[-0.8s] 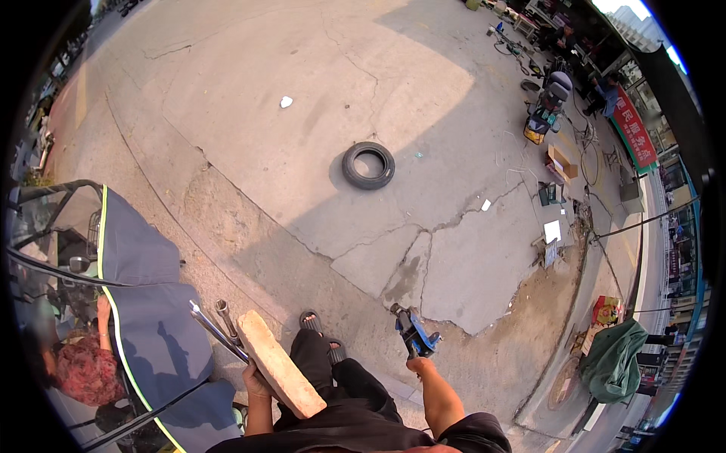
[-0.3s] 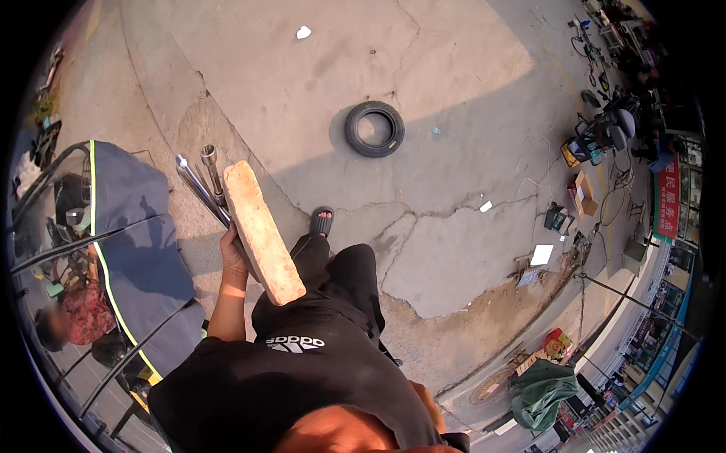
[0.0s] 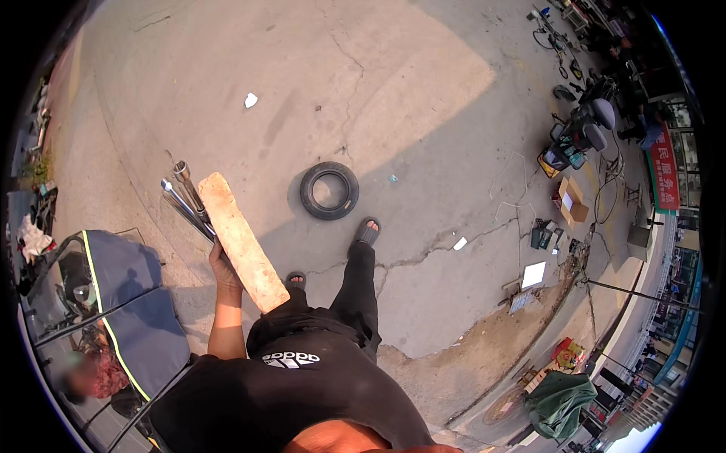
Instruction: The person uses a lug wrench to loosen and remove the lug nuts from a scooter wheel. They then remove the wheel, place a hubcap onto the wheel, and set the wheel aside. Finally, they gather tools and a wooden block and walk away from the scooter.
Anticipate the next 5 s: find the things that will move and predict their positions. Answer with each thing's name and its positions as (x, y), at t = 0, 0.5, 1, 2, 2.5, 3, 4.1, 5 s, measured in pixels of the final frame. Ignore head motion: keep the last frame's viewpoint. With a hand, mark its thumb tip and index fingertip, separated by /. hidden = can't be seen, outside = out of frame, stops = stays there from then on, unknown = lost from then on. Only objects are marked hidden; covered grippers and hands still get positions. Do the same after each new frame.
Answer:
wooden block: (243, 243) (335, 91) (382, 26) outside outside outside outside outside
bunch of lug wrench and tire irons: (188, 200) (317, 24) outside outside outside outside outside outside
blue floor jack: (396, 316) (438, 271) (480, 181) (517, 58) (525, 36) hidden outside (520, 6)
left hand: (221, 236)/(234, 212) (317, 74)/(339, 66) (363, 9)/(368, 12) outside outside outside outside outside
right hand: (393, 376)/(396, 378) (435, 310)/(437, 312) (494, 223)/(498, 225) (527, 63)/(527, 73) (523, 36)/(522, 40) (519, 27)/(520, 29) outside (520, 6)/(520, 9)

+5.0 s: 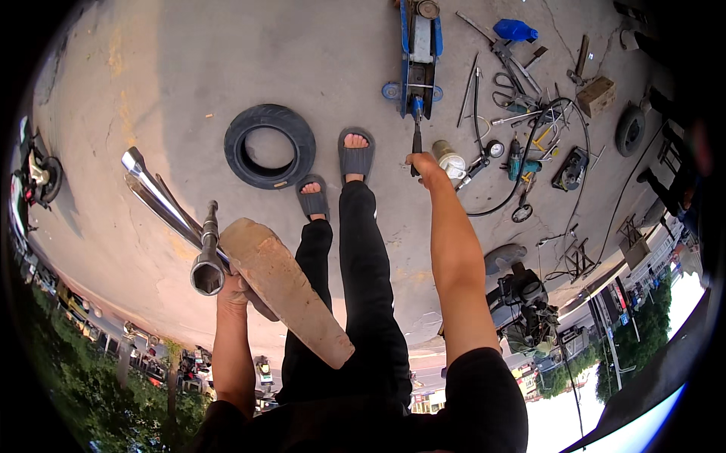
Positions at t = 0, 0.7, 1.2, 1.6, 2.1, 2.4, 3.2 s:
wooden block: (286, 291) (369, 220) (430, 256) (396, 309) (396, 318) (445, 249) hidden
bunch of lug wrench and tire irons: (187, 224) (343, 136) (464, 129) (472, 65) (478, 58) (478, 58) hidden
left hand: (239, 275)/(245, 237) (340, 196)/(327, 184) (438, 161)/(431, 156) (463, 90)/(442, 83) (266, 221)/(256, 223) (189, 311)/(194, 313) unknown
right hand: (408, 160)/(412, 161) (383, 245)/(386, 189) (424, 263)/(440, 252) (388, 315)/(406, 305) (387, 322)/(411, 311) (435, 259)/(464, 235) unknown

